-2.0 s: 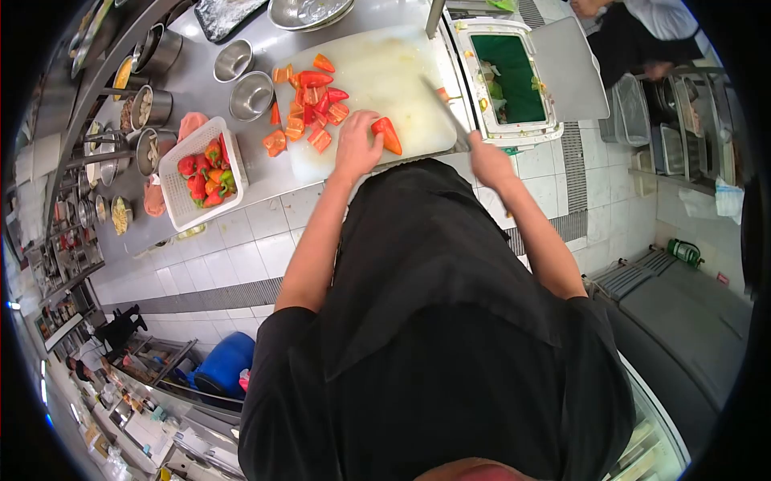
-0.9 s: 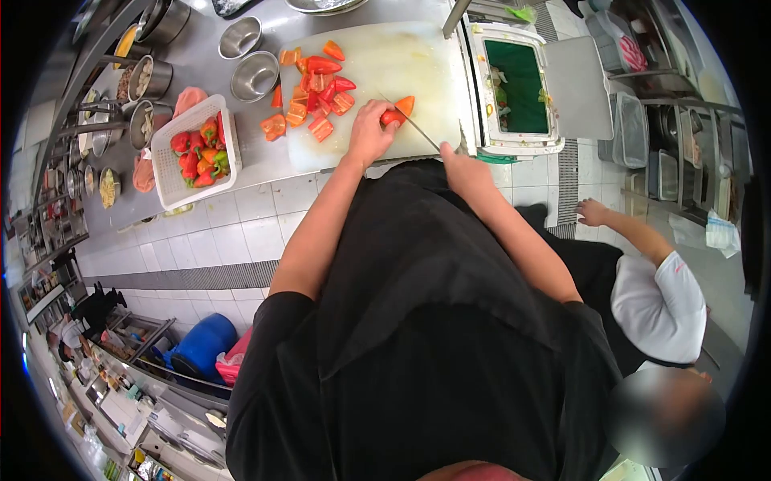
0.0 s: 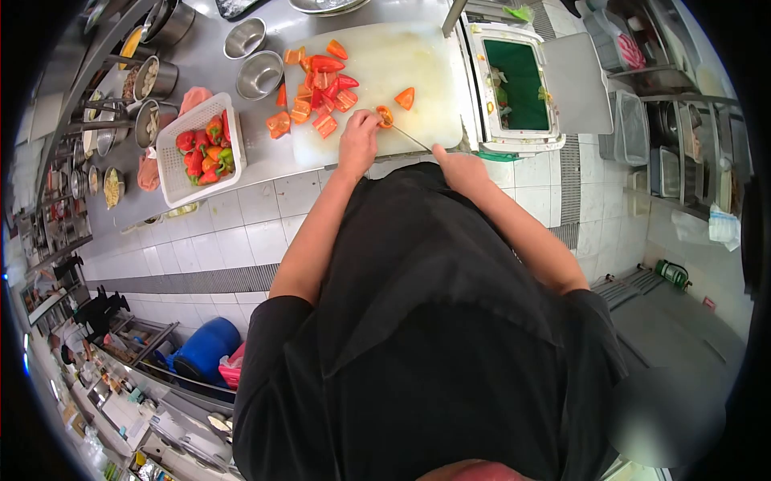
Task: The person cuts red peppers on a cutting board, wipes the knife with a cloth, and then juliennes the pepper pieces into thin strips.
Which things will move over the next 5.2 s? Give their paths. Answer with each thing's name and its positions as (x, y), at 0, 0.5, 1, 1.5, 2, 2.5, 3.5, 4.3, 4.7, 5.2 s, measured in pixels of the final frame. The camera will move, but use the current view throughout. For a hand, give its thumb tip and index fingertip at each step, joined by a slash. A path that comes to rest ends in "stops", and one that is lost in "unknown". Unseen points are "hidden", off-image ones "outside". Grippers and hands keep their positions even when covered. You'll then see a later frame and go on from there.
chef's knife with yellow handle: (419, 144) (436, 137) (426, 147) (432, 162) (428, 150) (444, 148) (441, 160) (437, 159) (458, 106) (474, 100)
red-orange pepper: (384, 117) (391, 127) (386, 127) (387, 122) hidden hidden (362, 111) hidden hidden hidden
orange pepper half: hidden (391, 104) (391, 104) (391, 104) (391, 104) (401, 123) (400, 122) (385, 115) (376, 116) (376, 116)
left hand: (377, 126)/(379, 119) (376, 142)/(386, 132) (378, 138)/(388, 126) (381, 127)/(378, 118) (401, 71)/(402, 45) (392, 120)/(391, 109) (396, 135)/(395, 132) (396, 114)/(385, 106) (365, 75)/(363, 52) (379, 110)/(384, 82)
right hand: (449, 163)/(443, 155) (455, 160)/(447, 129) (439, 164)/(429, 131) (454, 184)/(442, 151) (450, 170)/(436, 137) (466, 176)/(459, 141) (463, 182)/(455, 149) (460, 180)/(446, 147) (472, 131)/(477, 114) (480, 121)/(479, 97)

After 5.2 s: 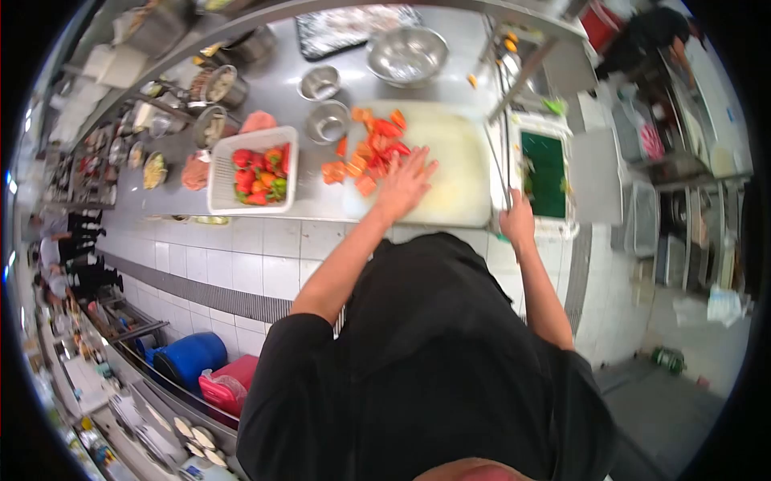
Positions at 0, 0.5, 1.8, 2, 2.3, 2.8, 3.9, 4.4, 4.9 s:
chef's knife with yellow handle: (505, 186) (459, 159) (446, 157) (446, 157) (446, 157) (458, 160) (477, 218) (523, 255) (560, 265)
white paper towel: hidden hidden (112, 108) (319, 159) (335, 161) (249, 127) (384, 174) (423, 151) (432, 131)
left hand: (426, 182)/(436, 159) (102, 80)/(100, 74) (112, 98)/(112, 90) (313, 140)/(333, 126) (323, 153)/(342, 141) (260, 125)/(247, 131) (384, 177)/(378, 159) (436, 171)/(427, 146) (434, 150)/(432, 128)
right hand: (507, 206)/(509, 184) (467, 170)/(477, 155) (469, 179)/(478, 160) (320, 167)/(321, 128) (334, 203)/(335, 166) (464, 189)/(466, 170) (492, 249)/(497, 241) (522, 283)/(527, 275) (553, 291)/(556, 283)

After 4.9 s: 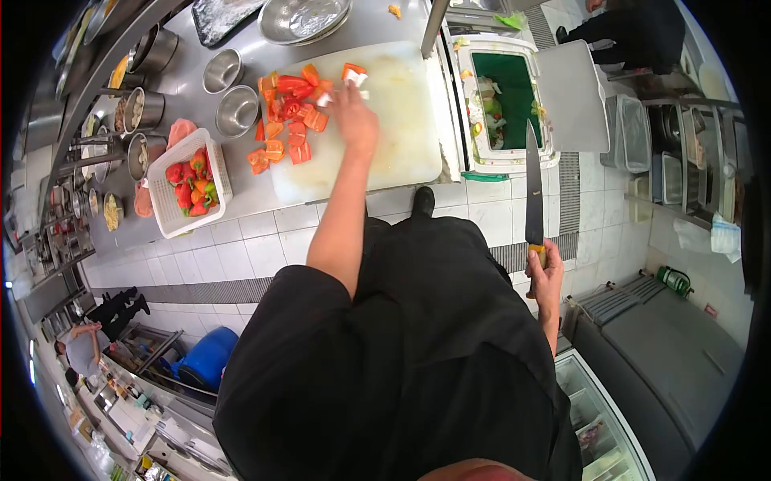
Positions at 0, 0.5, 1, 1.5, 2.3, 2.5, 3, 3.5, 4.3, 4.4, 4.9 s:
chef's knife with yellow handle: (535, 219) (532, 214) (518, 189) (314, 178) (336, 181) (332, 181) (323, 189) (479, 187) (461, 187) (430, 184) (419, 173)
white paper towel: (352, 83) (402, 84) (293, 215) (347, 200) (348, 174) (354, 161) (327, 148) (232, 155) (493, 89) hidden hidden
left hand: (361, 104)/(352, 80) (421, 98)/(417, 92) (299, 216)/(295, 204) (334, 187)/(337, 165) (342, 169)/(347, 164) (360, 169)/(361, 159) (332, 153)/(329, 145) (240, 149)/(235, 142) (310, 154)/(319, 138) (282, 154)/(292, 137) (288, 161)/(307, 147)
right hand: (530, 248)/(534, 237) (529, 245)/(533, 234) (518, 218)/(522, 200) (357, 197)/(348, 180) (353, 196)/(357, 175) (360, 191)/(368, 170) (361, 200)/(363, 187) (481, 214)/(494, 204) (474, 207)/(479, 192) (449, 195)/(453, 184) (439, 187)/(440, 178)

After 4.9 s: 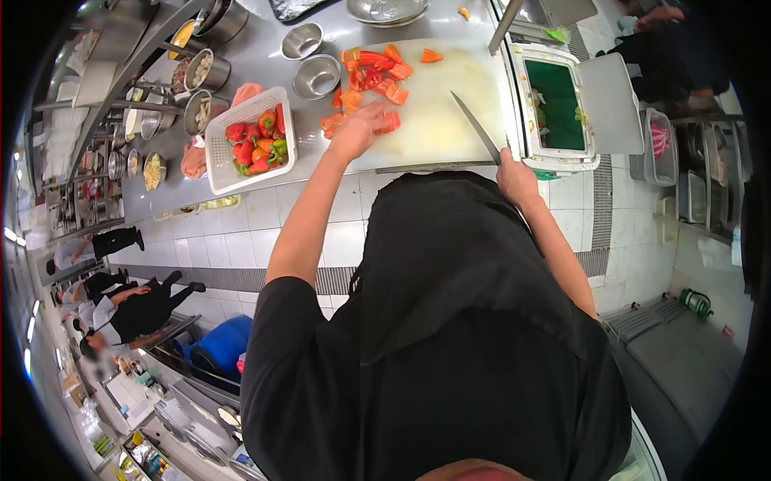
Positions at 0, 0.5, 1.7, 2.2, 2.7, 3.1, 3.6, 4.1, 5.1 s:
chef's knife with yellow handle: (492, 147) (481, 154) (474, 157) (472, 154) (472, 154) (471, 156) (468, 153) (477, 153) (478, 156)
flat red pepper piece: (387, 123) (436, 132) (439, 134) (440, 134) (438, 134) (438, 134) (437, 135) (433, 136) (441, 132)
left hand: (368, 124)/(389, 113) (424, 145)/(437, 133) (426, 142)/(441, 136) (427, 142)/(441, 134) (425, 142)/(439, 135) (424, 144)/(439, 136) (423, 146)/(439, 136) (431, 147)/(436, 131) (426, 146)/(444, 134)
right hand: (505, 165)/(506, 157) (499, 170)/(499, 162) (498, 176)/(496, 171) (497, 175)/(492, 165) (496, 176)/(491, 165) (494, 176)/(490, 167) (492, 174)/(488, 165) (495, 170)/(492, 159) (506, 175)/(498, 163)

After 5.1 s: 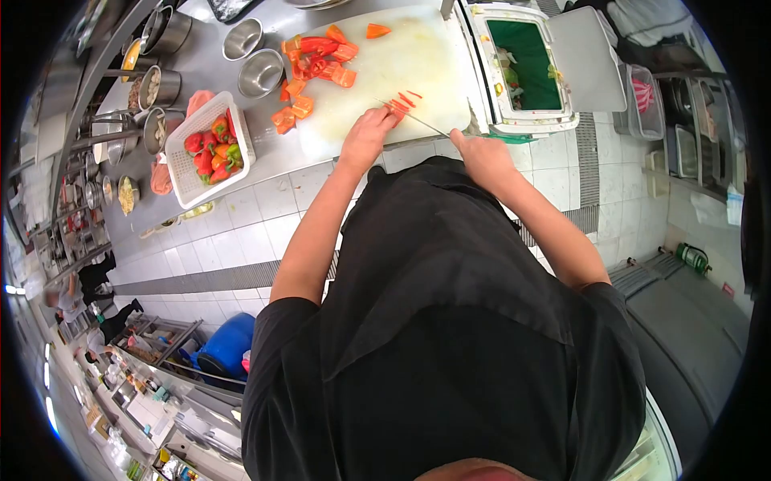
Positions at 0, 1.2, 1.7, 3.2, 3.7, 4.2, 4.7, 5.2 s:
chef's knife with yellow handle: (437, 131) (427, 128) (432, 135) (419, 130) (414, 129) (413, 131) (413, 130) (408, 135)
left hand: (380, 127)/(398, 111) (380, 124)/(395, 114) (379, 123)/(391, 114) (380, 124)/(389, 113) (378, 124)/(388, 115) (377, 123)/(386, 117) (377, 123)/(385, 116) (315, 116)/(313, 102)
right hand: (470, 147)/(460, 136) (452, 138)/(443, 127) (464, 153)/(457, 143) (449, 147)/(437, 129) (444, 145)/(438, 135) (444, 149)/(438, 138) (445, 147)/(436, 135) (430, 148)/(429, 135)

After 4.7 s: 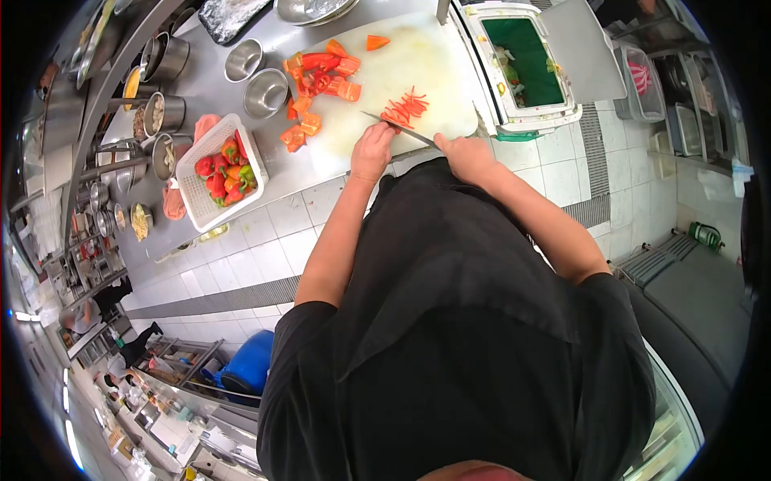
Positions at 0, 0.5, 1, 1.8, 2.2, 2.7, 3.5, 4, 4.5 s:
chef's knife with yellow handle: (423, 138) (419, 143) (433, 141) (391, 150) (427, 141) (423, 137) (411, 137) (413, 140) (434, 128)
flat orange pepper piece: (311, 124) (308, 123) (336, 133) (297, 150) (370, 133) stops
left hand: (386, 134)/(394, 127) (325, 132)/(322, 119) (339, 140)/(332, 130) (297, 156)/(288, 143) (365, 149)/(372, 136) (366, 146)/(376, 135) (366, 143)/(376, 134) (364, 147)/(375, 135) (378, 141)/(377, 133)
right hand: (455, 153)/(445, 141) (441, 154)/(439, 142) (456, 154)/(452, 142) (428, 158)/(414, 149) (453, 152)/(446, 142) (456, 151)/(446, 141) (443, 150)/(435, 140) (446, 154)/(437, 143) (462, 143)/(453, 133)

